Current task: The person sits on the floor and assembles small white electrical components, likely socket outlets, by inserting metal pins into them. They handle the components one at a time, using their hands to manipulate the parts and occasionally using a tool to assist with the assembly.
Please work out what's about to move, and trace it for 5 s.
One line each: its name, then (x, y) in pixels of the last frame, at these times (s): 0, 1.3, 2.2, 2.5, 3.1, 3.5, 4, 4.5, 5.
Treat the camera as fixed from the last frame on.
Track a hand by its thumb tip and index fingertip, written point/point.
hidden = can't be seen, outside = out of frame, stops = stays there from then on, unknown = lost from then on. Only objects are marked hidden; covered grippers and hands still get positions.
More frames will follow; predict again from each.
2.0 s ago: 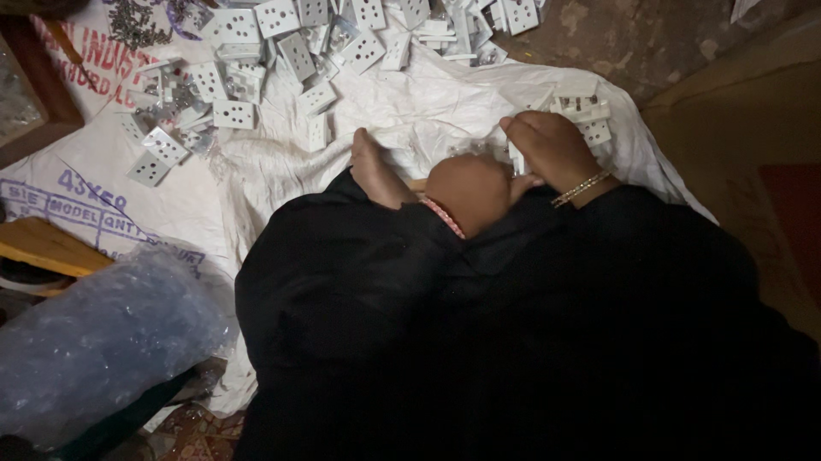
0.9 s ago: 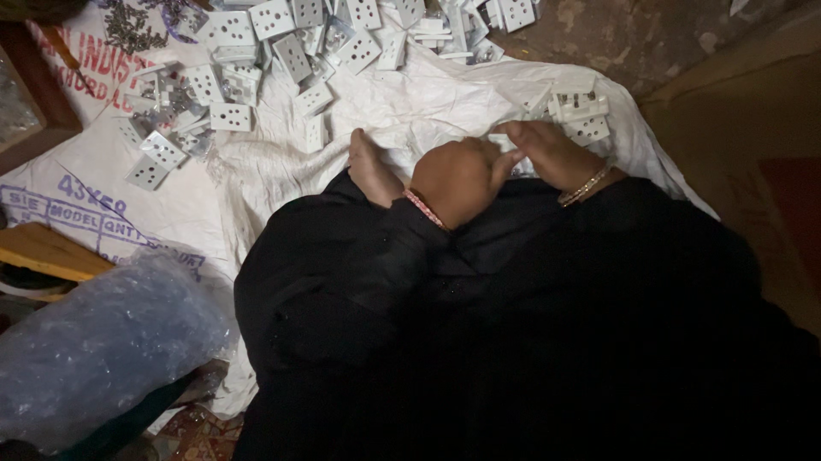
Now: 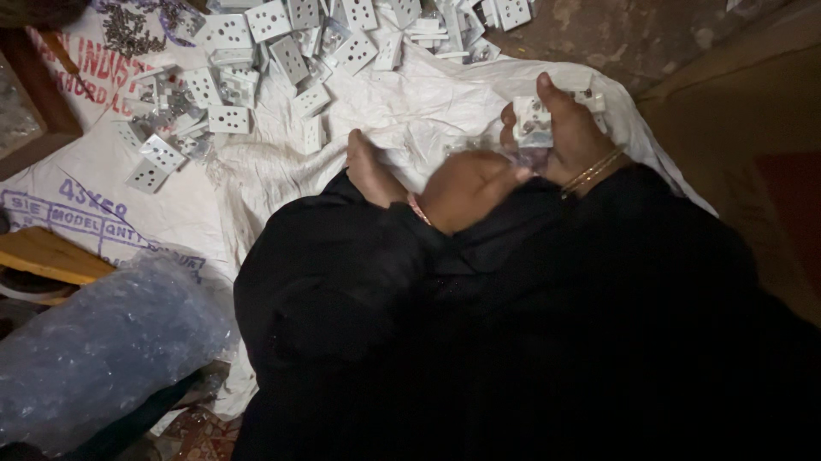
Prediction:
white socket outlet: (531, 122) (524, 123) (493, 124) (500, 120) (481, 126) (506, 98) (619, 129) (619, 112) (619, 112)
white socket outlet: (313, 133) (313, 133) (313, 133) (313, 133) (313, 133) (313, 133) (313, 133) (313, 133) (364, 138)
small screwdriver: hidden (471, 140) (450, 104) (444, 105) (438, 102) (420, 103) (450, 122) (481, 127) (474, 128)
small clear plastic wrapper: (532, 136) (523, 132) (467, 120) (463, 116) (448, 117) (430, 116) (457, 137) (496, 135) (529, 154)
left hand: (524, 174)/(512, 184) (480, 162)/(465, 150) (456, 120)/(451, 117) (460, 120)/(459, 117) (459, 106)/(461, 120) (443, 106)/(442, 117) (456, 147)/(450, 135) (494, 153)/(489, 138) (316, 126)/(298, 123)
right hand: (540, 77)/(511, 114) (537, 80)/(523, 114) (487, 129)/(489, 107) (497, 131)/(495, 104) (483, 143)/(486, 106) (501, 113)/(513, 79) (630, 142)/(623, 126) (499, 137)/(496, 143) (515, 131)/(521, 132)

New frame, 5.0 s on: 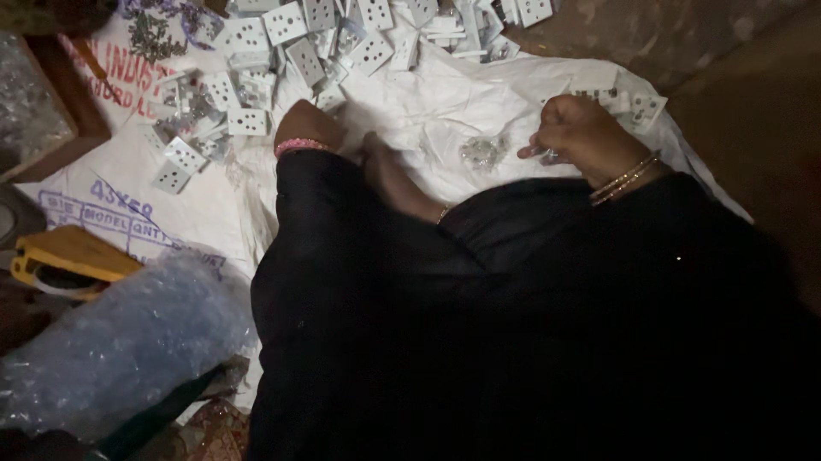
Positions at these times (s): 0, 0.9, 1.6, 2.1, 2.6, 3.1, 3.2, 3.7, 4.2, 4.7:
white socket outlet: (380, 140) (496, 152) (533, 151) (536, 149) (544, 146) (532, 144) (531, 141) (530, 143) (527, 150) (515, 146)
small screwdriver: (492, 129) (478, 131) (507, 140) (507, 153) hidden hidden hidden hidden hidden hidden
small clear plastic wrapper: (549, 155) (536, 185) hidden hidden hidden hidden hidden hidden hidden hidden
small clear plastic wrapper: hidden (497, 171) (536, 164) (540, 161) (544, 160) (535, 154) (533, 152) (524, 147) (520, 151) (517, 156)
left hand: (332, 126)/(315, 123) (495, 160)/(478, 161) (531, 191)/(492, 143) (541, 185)/(494, 162) (539, 186)/(501, 182) (539, 156)/(511, 195) (536, 152)/(508, 197) (537, 181)/(497, 161) (539, 176)/(506, 180) (511, 139)/(494, 173)
right hand: (534, 131)/(540, 132) (502, 141)/(488, 137) (522, 113)/(527, 130) (528, 109)/(529, 124) (541, 97)/(526, 113) (544, 96)/(531, 122) (546, 93)/(535, 116) (535, 93)/(528, 124) (516, 112)/(534, 143) (520, 127)/(501, 137)

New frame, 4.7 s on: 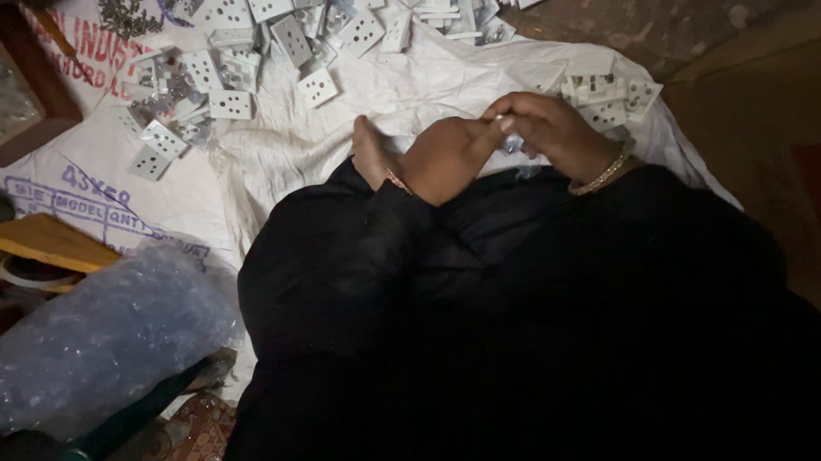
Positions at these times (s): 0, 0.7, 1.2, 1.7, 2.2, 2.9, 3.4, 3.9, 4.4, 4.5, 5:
white socket outlet: (512, 132) (513, 134) (524, 123) (535, 122) (519, 139) (514, 142) (511, 138) (503, 143) (492, 140) (494, 134) (478, 98)
small clear plastic wrapper: hidden (545, 177) hidden hidden hidden hidden (534, 185) (500, 182) (498, 180) (501, 177) (529, 165)
small clear plastic wrapper: (512, 143) (519, 136) (523, 132) (523, 123) (518, 154) (519, 160) (502, 131) (504, 128) (500, 119) (502, 119) (512, 122)
left hand: (507, 125)/(488, 161) (531, 157)/(490, 156) (536, 157)/(504, 157) (512, 133)/(484, 136) (501, 129)/(496, 122) (499, 140)/(507, 111) (491, 131)/(499, 116) (484, 122)/(490, 117) (483, 117)/(485, 119) (480, 109)/(480, 114) (463, 81)/(461, 102)
right hand: (516, 112)/(496, 124) (515, 130)/(505, 126) (546, 65)/(510, 104) (554, 60)/(525, 96) (519, 93)/(524, 140) (508, 123)/(502, 140) (490, 171)/(492, 130) (494, 172)/(497, 124) (481, 166)/(476, 98) (481, 158)/(478, 110) (501, 148)/(515, 135)

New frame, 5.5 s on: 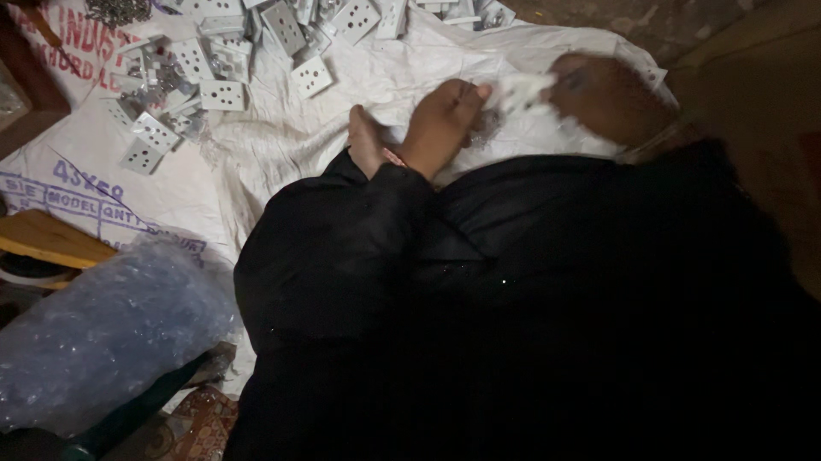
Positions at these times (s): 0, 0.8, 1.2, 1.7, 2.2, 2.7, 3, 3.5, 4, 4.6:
small screwdriver: hidden (429, 98) hidden hidden hidden hidden hidden hidden (81, 263) (74, 271)
large clear bag of bluish plastic wrappers: (113, 328) (113, 328) (113, 328) (113, 328) (113, 328) (113, 328) (117, 299) (154, 265) (142, 263) (141, 266)
small clear plastic wrapper: hidden hidden (558, 129) (530, 147) (486, 200) (91, 246) outside hidden hidden hidden
small clear plastic wrapper: (567, 85) (548, 102) (538, 110) (530, 147) (486, 200) (91, 246) outside hidden hidden hidden
left hand: (486, 90)/(480, 108) (434, 111)/(418, 109) (531, 147)/(511, 54) (539, 162)/(535, 85) (484, 208)/(483, 187) (107, 249)/(101, 235) outside (108, 276)/(104, 265) (84, 272)/(64, 261) (88, 280)/(80, 271)
right hand: (546, 101)/(552, 95) (657, 110)/(640, 75) (552, 107)/(546, 65) (517, 113)/(525, 53) (520, 171)/(470, 130) (457, 226)/(442, 186) (450, 225)/(442, 199) (453, 217)/(448, 198) (451, 219)/(444, 199) (446, 224)/(436, 201)

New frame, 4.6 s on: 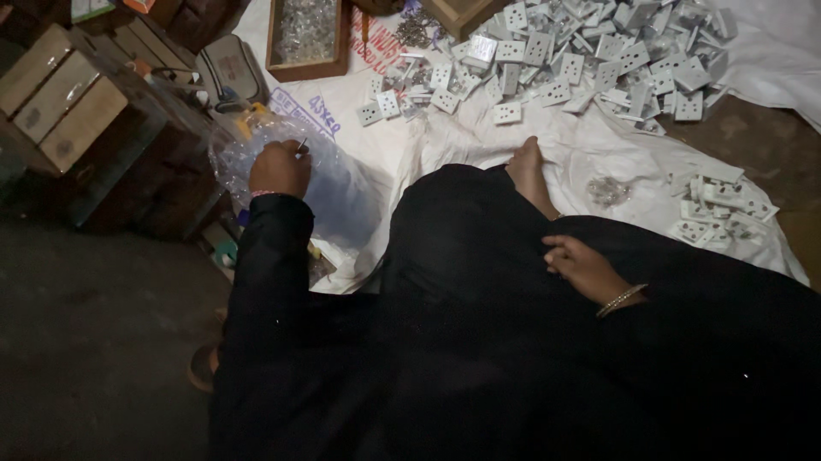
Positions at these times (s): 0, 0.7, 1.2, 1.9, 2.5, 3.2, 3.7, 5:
small screwdriver: (301, 147) (305, 158) (307, 167) hidden hidden (343, 191) (324, 186) (310, 188)
large clear bag of bluish plastic wrappers: (314, 179) (311, 184) (307, 193) (347, 160) (362, 169) (355, 171) (365, 173) (366, 173)
left hand: (305, 156)/(301, 150) (316, 162)/(298, 152) (313, 172)/(305, 169) (387, 225)/(388, 217) (339, 198)/(309, 164) (344, 193)/(343, 181) (305, 188)/(311, 176) (323, 193)/(319, 188)
right hand: (548, 255)/(544, 240) (551, 258)/(548, 242) (556, 256)/(554, 241) (442, 207)/(397, 173) (412, 211)/(410, 197) (401, 217)/(404, 206) (408, 218)/(415, 207) (374, 241)/(348, 207)

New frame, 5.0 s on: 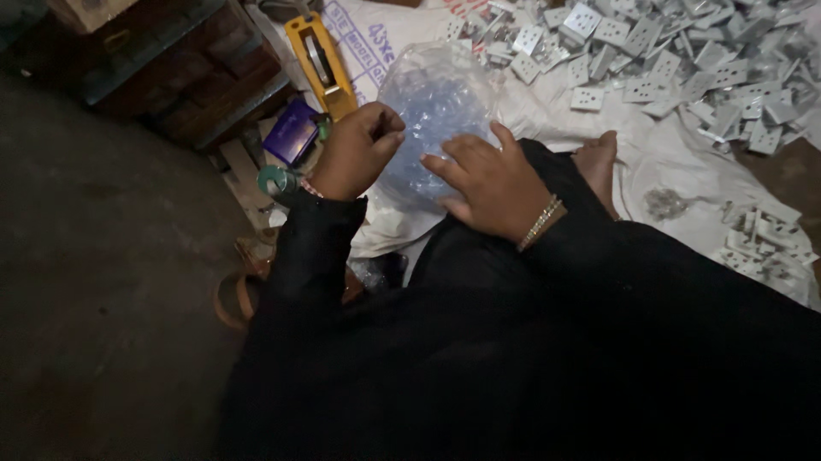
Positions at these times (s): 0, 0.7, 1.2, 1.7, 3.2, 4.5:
small screwdriver: (389, 128) (382, 181) (342, 171) (344, 173) (278, 150) hidden
large clear bag of bluish plastic wrappers: (434, 125) (407, 144) (419, 143) (421, 148) (418, 147) (417, 156)
left hand: (402, 137)/(397, 130) (387, 191)/(395, 191) (357, 157)/(358, 153) (361, 158)/(362, 153) (313, 134)/(316, 120) (326, 222)/(319, 224)
right hand: (445, 203)/(429, 159) (433, 146)/(441, 131) (429, 184)/(425, 171) (448, 185)/(440, 153) (447, 196)/(417, 182) (457, 191)/(434, 163)

